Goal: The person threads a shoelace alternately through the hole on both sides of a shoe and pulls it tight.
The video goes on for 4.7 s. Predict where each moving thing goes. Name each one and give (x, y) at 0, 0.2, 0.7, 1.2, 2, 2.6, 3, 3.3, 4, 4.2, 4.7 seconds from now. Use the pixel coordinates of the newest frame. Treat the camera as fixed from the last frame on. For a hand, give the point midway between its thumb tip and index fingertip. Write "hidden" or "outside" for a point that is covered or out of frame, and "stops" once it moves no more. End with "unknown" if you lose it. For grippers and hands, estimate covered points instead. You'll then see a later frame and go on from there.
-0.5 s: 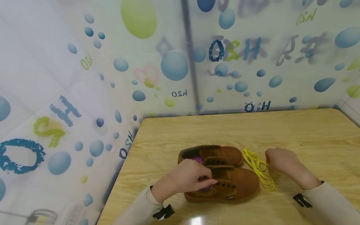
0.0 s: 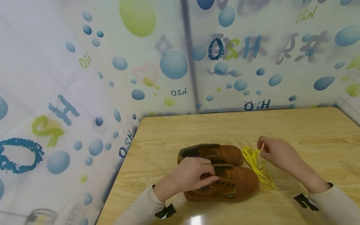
yellow shoelace: (255, 163) (255, 161) (249, 159) (243, 161) (243, 161) (243, 160) (242, 159) (237, 167) (218, 145) (223, 160) (229, 173)
left hand: (213, 181) (220, 180) (229, 184) (229, 182) (228, 180) (225, 181) (224, 180) (222, 161) (196, 108) (216, 131) (233, 156)
right hand: (257, 152) (249, 141) (238, 157) (241, 197) (234, 192) (234, 190) (231, 190) (233, 190) (232, 189) (228, 165) (234, 157)

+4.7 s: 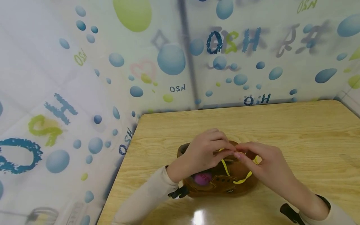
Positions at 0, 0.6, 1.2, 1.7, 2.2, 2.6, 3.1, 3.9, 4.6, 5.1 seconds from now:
yellow shoelace: (228, 170) (245, 177) (240, 171) (236, 179) (237, 181) (236, 181) (235, 180) (230, 169) (223, 145) (230, 155)
left hand: (232, 152) (237, 163) (226, 158) (223, 154) (220, 155) (221, 154) (223, 153) (224, 138) (194, 106) (206, 125)
right hand: (233, 154) (243, 153) (232, 157) (229, 161) (227, 161) (226, 159) (225, 160) (226, 161) (226, 160) (225, 152)

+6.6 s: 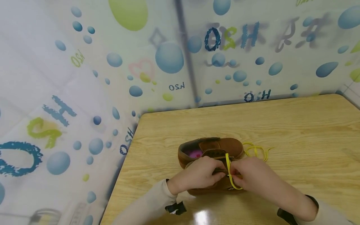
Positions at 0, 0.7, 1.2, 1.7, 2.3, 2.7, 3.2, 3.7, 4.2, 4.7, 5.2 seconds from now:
yellow shoelace: (230, 173) (228, 160) (228, 159) (218, 162) (222, 167) (218, 164) (218, 165) (230, 169) (245, 166) (245, 202) (241, 187)
left hand: (224, 174) (220, 172) (220, 173) (203, 149) (199, 138) (187, 129) (188, 134) (202, 169) (206, 174) (238, 193) outside
right hand: (229, 177) (224, 177) (223, 179) (225, 172) (230, 174) (229, 174) (231, 174) (232, 166) (255, 136) (237, 149) (236, 158)

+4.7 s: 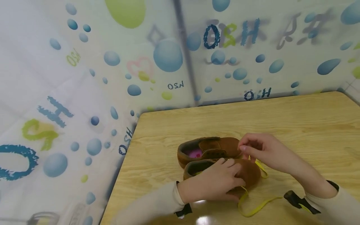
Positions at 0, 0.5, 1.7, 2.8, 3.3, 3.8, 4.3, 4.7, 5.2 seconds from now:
yellow shoelace: (245, 203) (241, 187) (243, 171) (243, 178) (242, 177) (241, 177) (239, 174) (234, 170) (221, 165)
left hand: (239, 194) outside (240, 185) (219, 164) (217, 162) (220, 164) (223, 162) (212, 149) (188, 153)
right hand: (237, 150) (237, 158) (236, 143) (222, 157) (221, 156) (220, 157) (224, 156) (226, 162) (225, 162)

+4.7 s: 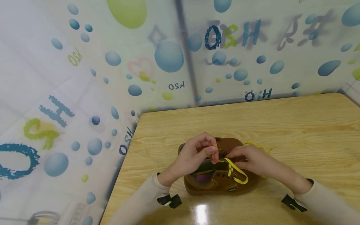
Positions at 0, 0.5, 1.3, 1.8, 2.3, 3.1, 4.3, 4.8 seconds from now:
yellow shoelace: (235, 171) (223, 165) (222, 168) (227, 170) (225, 171) (227, 162) (213, 165) (211, 163)
left hand: (213, 149) (189, 153) (205, 196) (222, 190) (211, 171) (215, 174) (185, 143) (174, 132)
right hand: (227, 162) (226, 162) (223, 158) (224, 184) (221, 174) (219, 178) (221, 175) (220, 175)

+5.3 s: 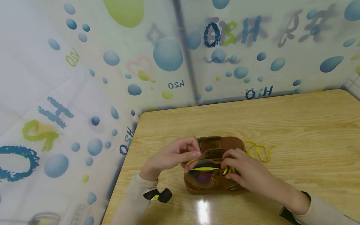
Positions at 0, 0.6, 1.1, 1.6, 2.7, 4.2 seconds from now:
yellow shoelace: (213, 169) (227, 170) (224, 169) (226, 167) (230, 168) (229, 169)
left hand: (197, 156) (206, 176) (208, 167) (214, 150) (216, 166) (220, 165)
right hand: (220, 175) (220, 175) (221, 174) (217, 162) (222, 155) (217, 155)

